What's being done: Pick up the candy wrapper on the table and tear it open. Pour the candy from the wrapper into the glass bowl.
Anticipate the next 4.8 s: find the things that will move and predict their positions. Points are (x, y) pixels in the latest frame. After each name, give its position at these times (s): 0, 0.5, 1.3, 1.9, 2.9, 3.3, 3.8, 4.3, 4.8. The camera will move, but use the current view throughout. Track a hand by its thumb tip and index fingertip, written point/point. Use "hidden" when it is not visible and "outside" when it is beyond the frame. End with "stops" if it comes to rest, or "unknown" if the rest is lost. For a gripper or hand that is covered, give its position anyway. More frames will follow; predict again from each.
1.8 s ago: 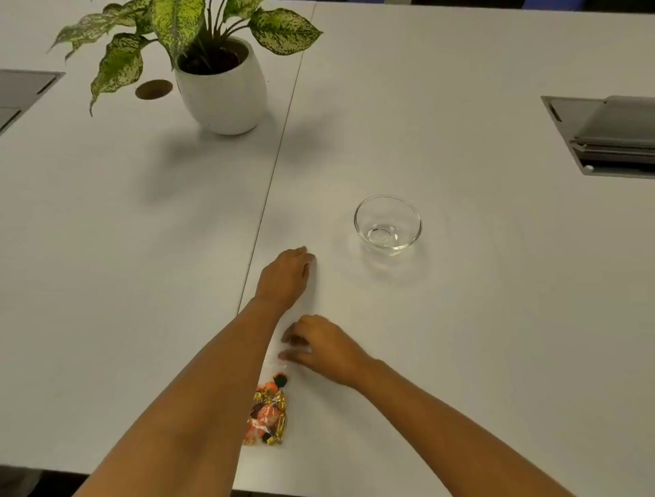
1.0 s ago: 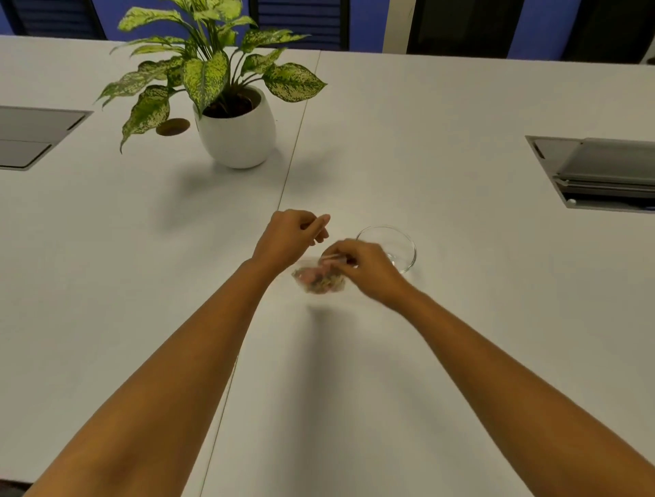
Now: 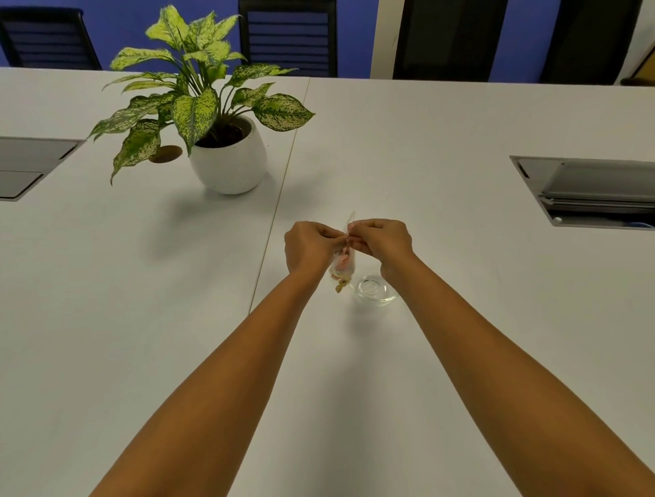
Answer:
clear plastic candy bag: (344, 258) (345, 257) (351, 257) (351, 257) (350, 256) (348, 253) (350, 250) (363, 230) (380, 244)
orange and gold wrapped candies: (343, 270) (344, 268) (351, 269) (350, 268) (349, 265) (344, 263) (345, 256) (363, 237) (387, 244)
left hand: (352, 237)/(342, 237) (345, 226)/(342, 227) (348, 230)/(345, 232) (345, 224)/(346, 228) (349, 224)/(344, 223) (335, 241)/(333, 227) (335, 228)/(337, 214) (342, 202)/(353, 190) (353, 209)/(353, 215)
right hand: (352, 232)/(351, 230) (344, 233)/(346, 227) (355, 220)/(352, 222) (358, 221)/(354, 225) (352, 229)/(350, 228) (380, 233)/(377, 219) (373, 246)/(369, 228) (382, 239)/(364, 240) (407, 231)/(400, 229)

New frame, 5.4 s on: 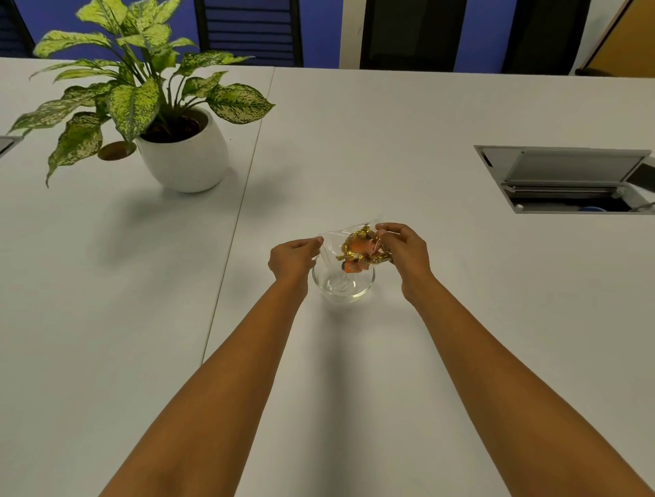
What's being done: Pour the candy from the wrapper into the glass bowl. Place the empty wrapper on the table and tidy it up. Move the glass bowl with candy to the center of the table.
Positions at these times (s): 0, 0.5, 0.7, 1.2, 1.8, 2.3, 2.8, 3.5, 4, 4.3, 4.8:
clear plastic candy bag: (351, 251) (348, 257) (345, 255) (346, 243) (318, 295) (278, 361) (248, 407) (266, 412) stops
orange and gold wrapped candies: (362, 249) (357, 259) (347, 272) (341, 279) stops
left hand: (323, 241)/(315, 243) (322, 261)/(314, 263) (321, 265)/(314, 265) (314, 247)/(313, 249) (279, 271)/(282, 271) (229, 341)/(234, 335) (197, 394)/(198, 378) (201, 381)/(198, 363) (303, 294)/(281, 261) (348, 302)/(314, 251) (346, 309)/(319, 251)
right hand: (380, 234)/(376, 226) (374, 235)/(368, 231) (367, 234)/(364, 231) (368, 217)/(364, 214) (354, 272)/(352, 277) (306, 337)/(307, 329) (272, 389)/(275, 365) (279, 370)/(275, 356) (338, 279)/(345, 258) (352, 273)/(373, 243) (349, 307)/(368, 251)

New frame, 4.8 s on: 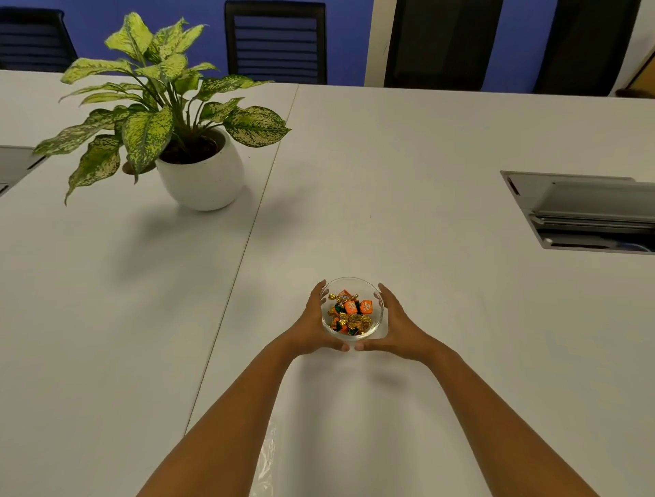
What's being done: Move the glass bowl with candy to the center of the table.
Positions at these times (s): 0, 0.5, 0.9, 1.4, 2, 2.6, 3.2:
orange and gold wrapped candies: (350, 314) (350, 312) (343, 281) (304, 221) (270, 223) (266, 229) (266, 230)
small glass bowl: (352, 309) (352, 308) (345, 277) (305, 218) (270, 220) (266, 226) (266, 227)
left hand: (350, 349)/(327, 282) (350, 344)/(334, 283) (342, 311)/(327, 254) (305, 247)/(288, 200) (270, 242)/(253, 205) (264, 248)/(252, 212) (258, 251)/(249, 220)
right hand: (353, 348)/(377, 285) (350, 347)/(368, 287) (345, 314)/(361, 257) (308, 245)/(323, 198) (274, 240)/(283, 202) (269, 249)/(280, 210) (269, 248)/(285, 212)

